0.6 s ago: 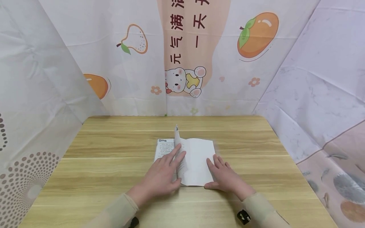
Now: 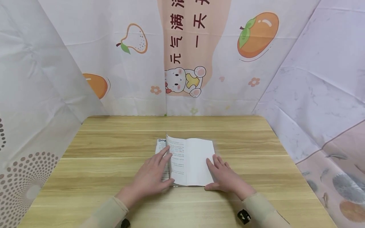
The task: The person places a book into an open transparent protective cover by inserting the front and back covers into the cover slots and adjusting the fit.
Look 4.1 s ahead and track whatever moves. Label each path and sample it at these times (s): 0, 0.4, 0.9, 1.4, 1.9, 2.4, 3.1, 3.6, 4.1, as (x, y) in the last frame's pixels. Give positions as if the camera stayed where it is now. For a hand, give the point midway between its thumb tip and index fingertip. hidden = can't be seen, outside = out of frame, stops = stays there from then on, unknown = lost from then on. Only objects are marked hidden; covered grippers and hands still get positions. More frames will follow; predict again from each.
paperback book: (186, 161) (186, 162) (186, 162) (186, 161) (184, 161) (183, 160) (182, 160) (182, 159) (179, 158)
left hand: (175, 168) (168, 169) (164, 176) (179, 173) (194, 176) (199, 177) (200, 176) (199, 174) (197, 170)

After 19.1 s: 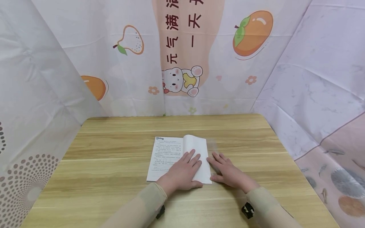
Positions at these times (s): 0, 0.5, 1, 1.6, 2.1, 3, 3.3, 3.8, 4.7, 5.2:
left hand: (205, 174) (201, 174) (196, 172) (189, 171) (189, 172) unknown

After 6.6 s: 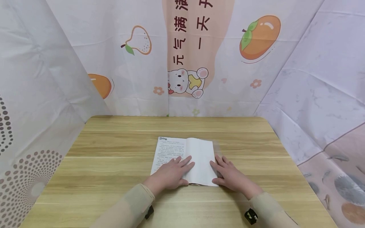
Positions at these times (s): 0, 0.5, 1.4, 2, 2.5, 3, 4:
transparent plastic book cover: (217, 153) (217, 153) (217, 153) (217, 153) (217, 153) (217, 153) (217, 164)

